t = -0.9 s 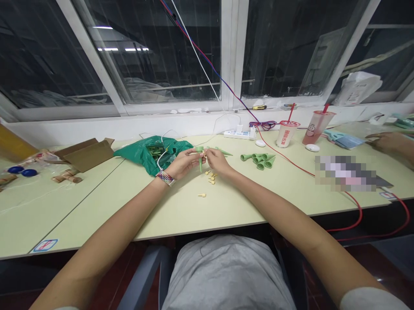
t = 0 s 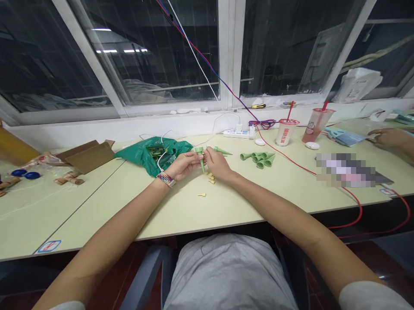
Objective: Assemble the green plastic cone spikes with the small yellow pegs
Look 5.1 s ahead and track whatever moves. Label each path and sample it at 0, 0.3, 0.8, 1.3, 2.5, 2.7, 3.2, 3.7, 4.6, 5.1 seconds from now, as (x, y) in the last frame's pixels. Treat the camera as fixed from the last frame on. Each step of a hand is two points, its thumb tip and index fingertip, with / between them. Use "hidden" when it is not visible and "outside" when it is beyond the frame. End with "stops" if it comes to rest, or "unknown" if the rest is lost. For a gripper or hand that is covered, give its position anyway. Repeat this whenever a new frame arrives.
green plastic cone spike: (202, 161) (199, 154) (195, 146) (223, 146) (222, 150) stops
green plastic cone spike: (246, 156) (246, 156) (246, 156) hidden hidden hidden (240, 151) (195, 151) (173, 150) (175, 151)
left hand: (204, 157)/(201, 157) (203, 153)/(196, 154) (200, 149)/(196, 149) (197, 149)/(197, 150) (200, 151)/(199, 152) (200, 151)/(199, 152) (199, 151)/(199, 152) (203, 151)/(201, 149) (175, 140)/(173, 143) (176, 141)/(175, 144)
right hand: (204, 151)/(207, 158) (203, 152)/(204, 155) (202, 155)/(200, 153) (231, 149)/(229, 150) (233, 151)/(229, 150) (237, 149)/(235, 146) (244, 152)/(243, 150) (201, 153)/(201, 153) (185, 175)/(180, 177) (194, 171)/(191, 174)

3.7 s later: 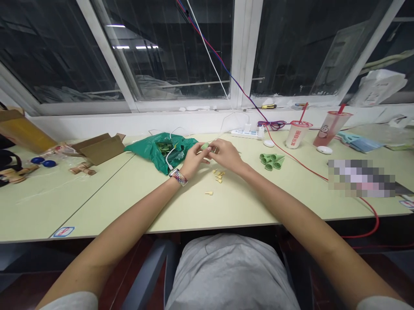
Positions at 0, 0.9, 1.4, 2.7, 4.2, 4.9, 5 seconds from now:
green plastic cone spike: (205, 148) (183, 146) (185, 148) (202, 153) (206, 157) stops
small yellow peg with thin pin: hidden hidden (196, 171) (208, 148) (210, 151) stops
left hand: (212, 149)/(209, 147) (184, 136)/(182, 140) (186, 137)/(184, 140) (203, 149)/(202, 145) (205, 153)/(206, 146) stops
right hand: (209, 150)/(209, 150) (192, 172)/(187, 174) (201, 168)/(198, 171) (207, 149)/(206, 148) (207, 152)/(211, 151) stops

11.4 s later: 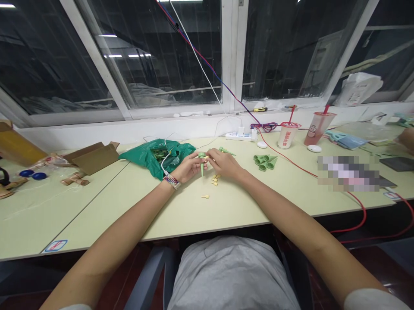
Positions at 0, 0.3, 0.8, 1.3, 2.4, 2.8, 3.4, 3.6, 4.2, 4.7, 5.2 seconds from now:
green plastic cone spike: (202, 164) (203, 163) (203, 165) (203, 157) (204, 156) (205, 155) (207, 160) (206, 160) (205, 155) stops
left hand: (208, 161)/(206, 156) (209, 162)/(207, 153) (209, 161)/(207, 157) (210, 161)/(208, 151) (211, 158)/(209, 150) (209, 160)/(208, 149) (212, 160)/(209, 156) (212, 159)/(210, 159) (214, 161)/(204, 156) (215, 159)/(203, 160) (214, 154)/(207, 150)
right hand: (208, 159)/(207, 159) (209, 156)/(211, 162) (209, 157)/(210, 162) (208, 150)/(215, 159) (209, 150)/(213, 159) (210, 149)/(215, 158) (209, 153)/(212, 161) (208, 155)/(211, 160) unknown

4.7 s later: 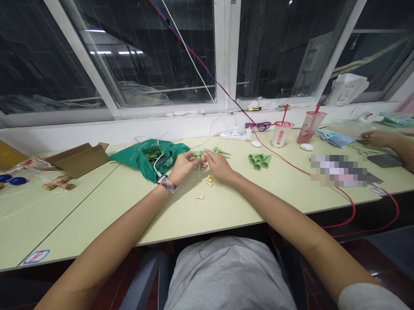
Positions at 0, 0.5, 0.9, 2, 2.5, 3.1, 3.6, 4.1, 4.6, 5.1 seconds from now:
green plastic cone spike: (199, 160) (201, 157) (193, 154) (220, 150) stops
green plastic cone spike: hidden hidden hidden hidden hidden hidden (221, 148) (203, 157) (194, 159) (195, 157)
left hand: (209, 159)/(197, 161) (208, 155)/(201, 151) (200, 151)/(190, 149) (198, 155)/(197, 152) (198, 158)/(197, 154) (199, 158)/(198, 155) (201, 159)/(202, 155) (204, 161)/(206, 152) (195, 162)/(200, 154) (198, 160)/(199, 152)
right hand: (204, 154)/(207, 162) (206, 146)/(210, 157) (199, 163)/(202, 160) (229, 155)/(226, 153) (240, 151)/(241, 146) (249, 151)/(248, 147) (220, 148)/(217, 147) (205, 153)/(204, 157) (220, 151)/(220, 156) (258, 137)/(254, 132)

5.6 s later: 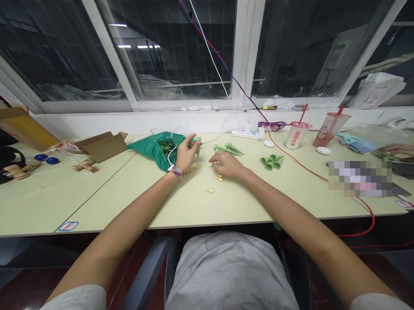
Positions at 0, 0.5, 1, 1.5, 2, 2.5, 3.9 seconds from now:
green plastic cone spike: (197, 145) (195, 146) (196, 148) (199, 149) (199, 149) (208, 153) (206, 154)
small yellow peg with thin pin: hidden hidden (212, 165) (210, 162) (213, 163) (216, 150) (213, 153)
left hand: (201, 142)/(198, 136) (195, 139)/(192, 133) (197, 142)/(196, 137) (200, 143)/(197, 140) (201, 144)/(198, 141) (210, 151)/(207, 144) (215, 156)/(203, 154)
right hand: (215, 163)/(209, 163) (208, 170)/(203, 173) (216, 166)/(208, 168) (213, 164)/(208, 166) (216, 164)/(212, 165) (218, 151)/(218, 150) (215, 154)/(215, 153)

